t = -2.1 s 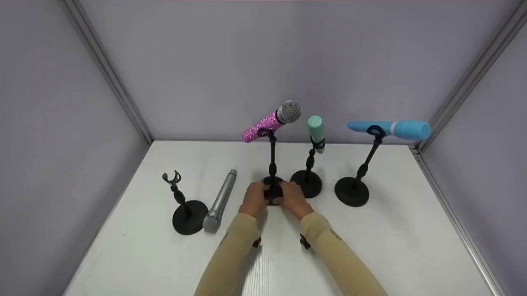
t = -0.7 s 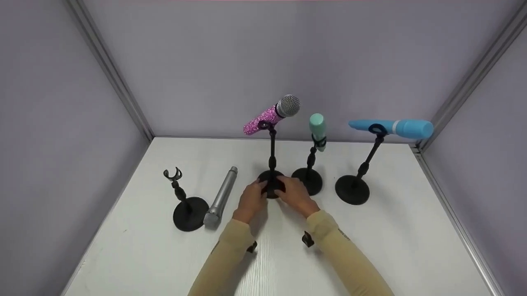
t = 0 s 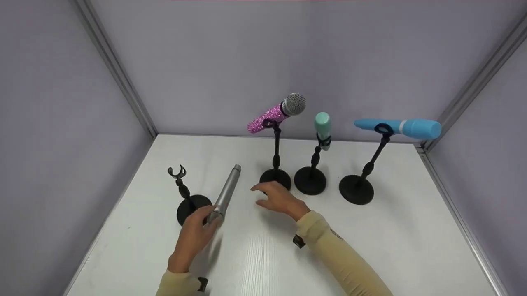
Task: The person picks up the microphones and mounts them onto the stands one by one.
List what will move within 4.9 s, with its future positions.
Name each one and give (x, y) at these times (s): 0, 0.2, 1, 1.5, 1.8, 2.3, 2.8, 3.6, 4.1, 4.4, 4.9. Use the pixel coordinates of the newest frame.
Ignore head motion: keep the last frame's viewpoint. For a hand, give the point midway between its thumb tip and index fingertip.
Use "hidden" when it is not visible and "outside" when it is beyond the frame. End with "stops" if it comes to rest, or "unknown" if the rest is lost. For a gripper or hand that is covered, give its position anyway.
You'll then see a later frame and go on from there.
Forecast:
silver microphone: (226, 195) (226, 195) (225, 196) (232, 198) (231, 199) (234, 201) (251, 206) (267, 205) (278, 202) (283, 200) (292, 197)
black microphone stand: (189, 199) (189, 199) (189, 199) (189, 199) (189, 199) (189, 199) (188, 199) (195, 200) (215, 202) (230, 203) (247, 205)
left hand: (216, 214) (197, 219) (181, 226) (179, 225) (179, 223) (176, 210) (187, 205) (198, 209) (217, 211) (230, 212) (247, 216)
right hand: (252, 196) (243, 198) (227, 200) (224, 206) (225, 207) (227, 210) (242, 213) (258, 210) (270, 206) (276, 204) (288, 200)

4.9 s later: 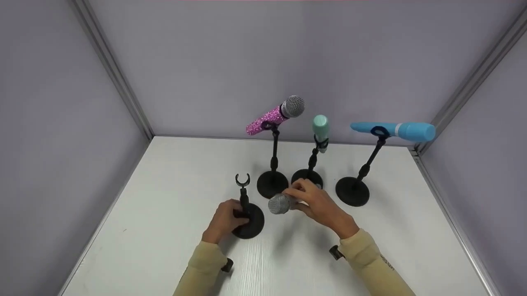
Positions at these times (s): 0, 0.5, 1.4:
silver microphone: (291, 198) (298, 193) (300, 177)
black microphone stand: (245, 207) (257, 211) (275, 217)
left hand: (245, 218) (256, 222) (274, 227)
right hand: (286, 201) (294, 195) (294, 177)

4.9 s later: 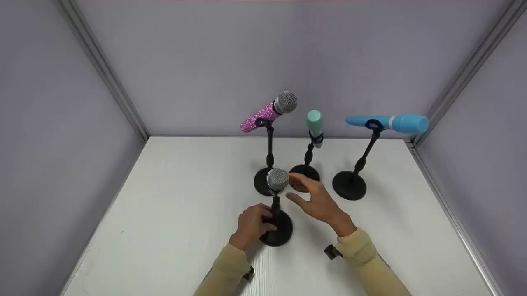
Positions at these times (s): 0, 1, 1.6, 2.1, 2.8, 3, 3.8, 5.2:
right hand: (284, 186) (271, 210) (271, 211) (271, 210) (271, 207) stops

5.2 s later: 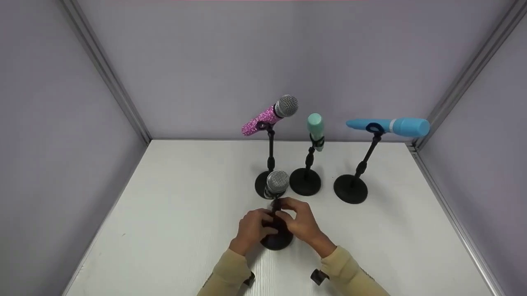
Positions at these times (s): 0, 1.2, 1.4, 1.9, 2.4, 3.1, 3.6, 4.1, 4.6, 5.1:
silver microphone: (276, 186) (275, 186) (276, 185) (277, 176) (278, 165) stops
left hand: (276, 227) (276, 227) (275, 227) (275, 227) (275, 227) (275, 227) (282, 215) (281, 212) stops
right hand: (273, 208) (270, 207) (272, 206) (273, 198) (274, 190) stops

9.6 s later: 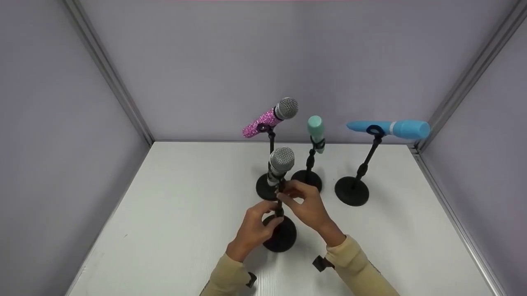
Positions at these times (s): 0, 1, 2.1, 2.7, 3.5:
silver microphone: (279, 167) (280, 167) (238, 157) (229, 151) (215, 140)
black microphone stand: (279, 213) (279, 213) (246, 204) (238, 197) (228, 188)
left hand: (281, 213) (270, 235) (243, 230) (235, 222) (228, 212)
right hand: (278, 193) (286, 235) (253, 227) (245, 219) (238, 211)

